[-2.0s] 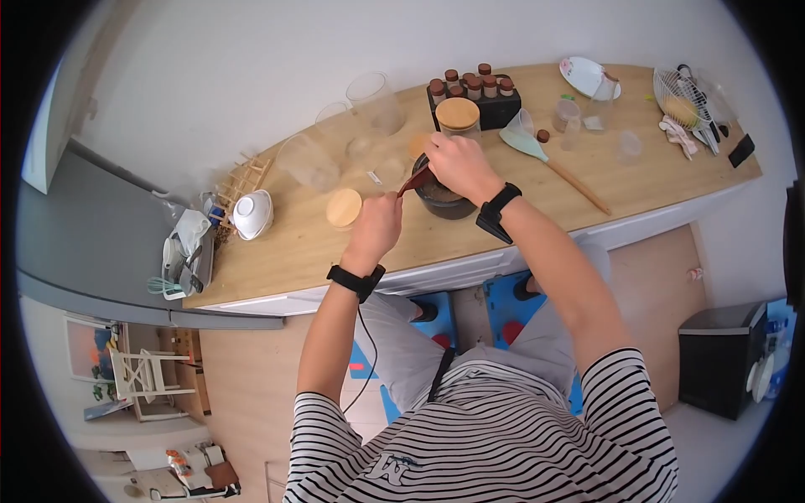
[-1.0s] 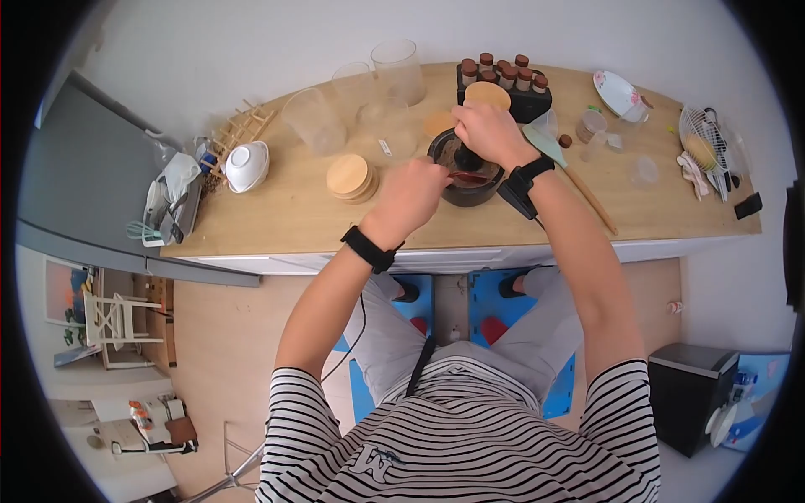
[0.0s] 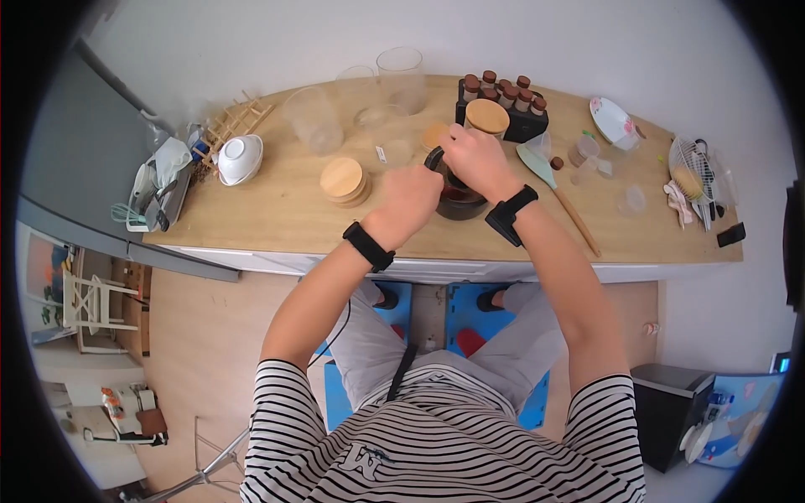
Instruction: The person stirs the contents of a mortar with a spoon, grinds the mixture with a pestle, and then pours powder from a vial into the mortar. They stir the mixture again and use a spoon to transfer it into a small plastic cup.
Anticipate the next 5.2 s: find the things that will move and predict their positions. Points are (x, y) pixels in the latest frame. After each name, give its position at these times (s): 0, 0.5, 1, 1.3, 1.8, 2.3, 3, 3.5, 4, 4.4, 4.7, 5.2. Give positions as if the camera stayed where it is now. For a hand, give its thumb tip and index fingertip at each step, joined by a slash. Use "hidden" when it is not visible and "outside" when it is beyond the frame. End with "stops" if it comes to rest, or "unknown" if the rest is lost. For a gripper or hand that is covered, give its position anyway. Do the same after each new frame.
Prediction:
dark red wooden spoon: (450, 194) (441, 180) (453, 176) (451, 177) (445, 169) (435, 160) (426, 171) (429, 159) (426, 157) (439, 167) (434, 173) (434, 161)
black pestle: (455, 177) (468, 178) hidden hidden hidden (467, 179) (462, 174) (448, 183) (436, 177) (464, 167) (460, 180) (454, 172)
left hand: (433, 189)/(424, 192) (426, 173)/(423, 170) (440, 156)/(437, 157) (440, 156)/(438, 158) (435, 154)/(435, 152) (417, 148)/(422, 144) (403, 171)/(408, 165) (403, 164)/(404, 163) (401, 167)/(405, 166) (415, 176)/(414, 174) (411, 181)/(411, 176) (418, 183)/(419, 182)
right hand: (450, 151)/(450, 146) (475, 157)/(477, 155) (464, 152)/(467, 152) (467, 149)/(469, 151) (469, 155)/(473, 155) (475, 161)/(476, 158) (464, 150)/(468, 149) (458, 176)/(456, 172) (441, 162)/(443, 158) (473, 153)/(474, 150) (467, 166)/(468, 161) (461, 152)/(462, 149)

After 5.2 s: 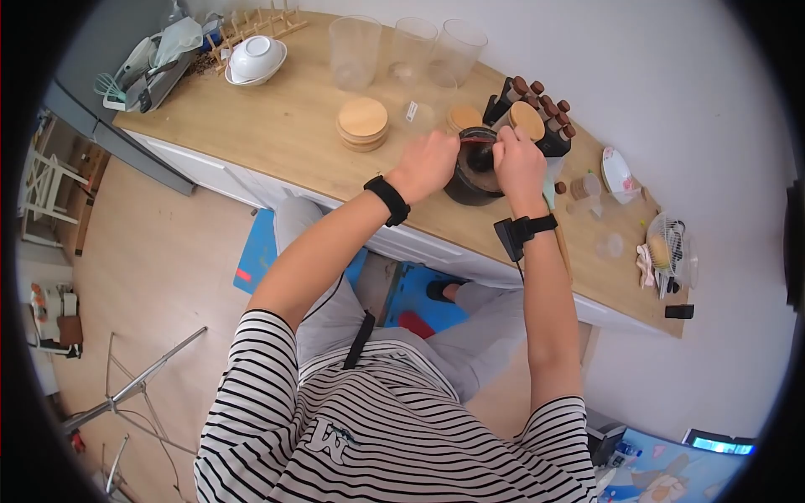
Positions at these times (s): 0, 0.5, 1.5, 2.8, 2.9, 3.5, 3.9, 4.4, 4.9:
black pestle: (484, 157) (479, 158) (483, 164) (477, 162) (479, 159) (487, 163) (501, 150) (473, 165) (479, 150)
left hand: (445, 153)/(445, 153) (456, 149)/(451, 155) (463, 149)/(449, 150) (460, 150)/(450, 151) (459, 150)/(448, 151) (459, 149)/(445, 150) (462, 144)/(442, 145) (463, 146)/(440, 148) (457, 139)/(435, 145)
right hand: (498, 143)/(502, 140) (491, 138)/(497, 137) (496, 135)/(500, 137) (487, 137)/(493, 135) (490, 128)/(494, 129) (502, 142)/(506, 142) (517, 129)/(520, 130) (481, 155)/(487, 150) (495, 132)/(498, 133)

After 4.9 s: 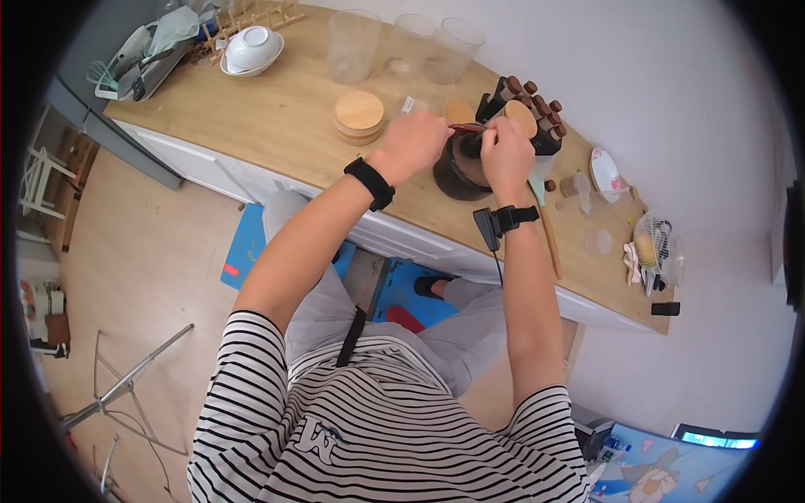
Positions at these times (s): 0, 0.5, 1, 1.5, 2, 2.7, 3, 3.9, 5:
black pestle: (474, 146) (467, 149) (480, 163) (466, 157) (481, 161) (501, 167) (476, 164) (467, 156) hidden
right hand: (491, 128)/(493, 129) (479, 139)/(484, 136) (488, 150)/(494, 149) (470, 143)/(478, 141) (482, 138)/(489, 137) (515, 143)/(518, 142) (484, 147)/(489, 145) (476, 148)/(481, 147) (497, 145)/(499, 146)

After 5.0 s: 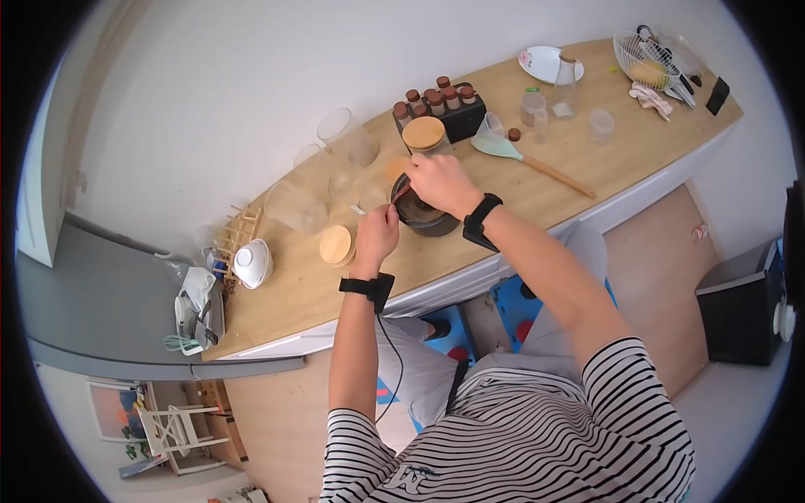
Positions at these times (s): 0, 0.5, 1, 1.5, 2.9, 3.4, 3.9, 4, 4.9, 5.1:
dark red wooden spoon: (400, 194) (395, 190) (392, 195) (394, 197) (398, 202) (398, 201) (393, 198) (394, 198) (390, 196) (386, 202)
black pestle: hidden (419, 189) (424, 192) (426, 197) (426, 205) (428, 188) (410, 208) (403, 214) (405, 197) (399, 208)
right hand: (417, 178)/(418, 177) (411, 169)/(416, 167) (414, 170)/(417, 169) (414, 178)/(415, 174) (420, 180)/(420, 176) (419, 162)/(421, 162) (407, 188)/(408, 184) (400, 193)/(402, 190) (402, 178)/(405, 174) (394, 190)/(396, 186)

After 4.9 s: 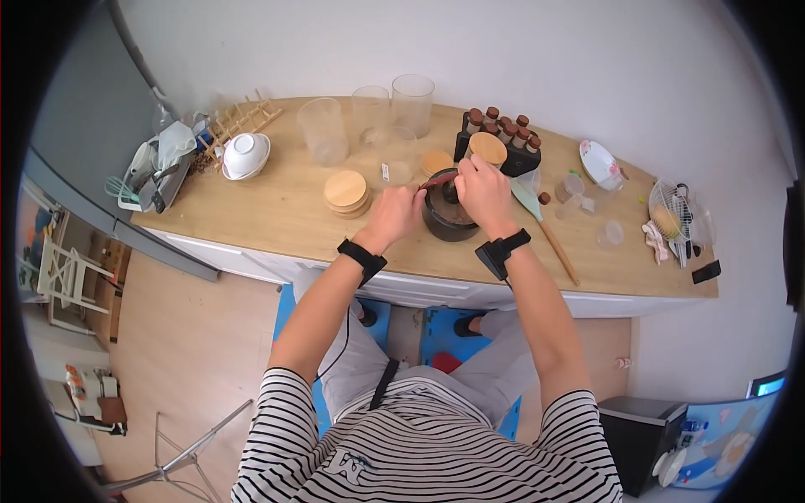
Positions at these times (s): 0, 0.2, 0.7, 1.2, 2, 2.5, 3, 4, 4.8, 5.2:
black pestle: (452, 191) (441, 196) (441, 202) (454, 194) (467, 190) (457, 205) (446, 205) (462, 199) (463, 200) (449, 209)
right hand: (460, 174)/(466, 173) (447, 178)/(452, 177) (447, 186)/(452, 184) (461, 178)/(466, 176) (476, 170)/(479, 169) (466, 184)/(469, 183) (450, 189)/(455, 187) (464, 177)/(468, 175) (467, 178)/(472, 175) (448, 191)/(452, 190)

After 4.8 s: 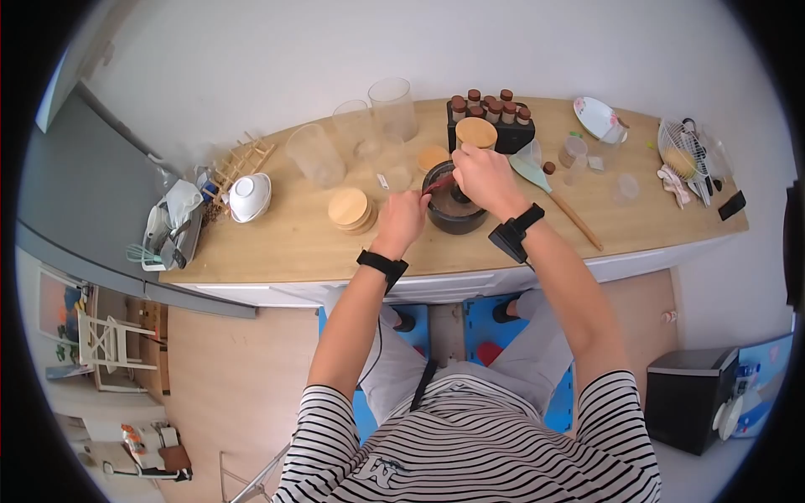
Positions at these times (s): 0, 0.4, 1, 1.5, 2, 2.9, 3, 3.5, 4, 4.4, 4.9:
black pestle: (460, 191) (448, 204) (453, 199) (450, 182) (459, 186) (460, 177) (458, 177) (458, 183) (454, 195) (437, 198) (439, 192)
right hand: (459, 169)/(463, 165) (443, 186)/(446, 184) (448, 179)/(452, 177) (452, 165)/(457, 163) (461, 166)/(465, 165) (459, 155)/(459, 154) (457, 154)/(458, 153) (459, 163)/(461, 163) (450, 180)/(453, 175) (431, 177)/(435, 171) (441, 177)/(442, 173)

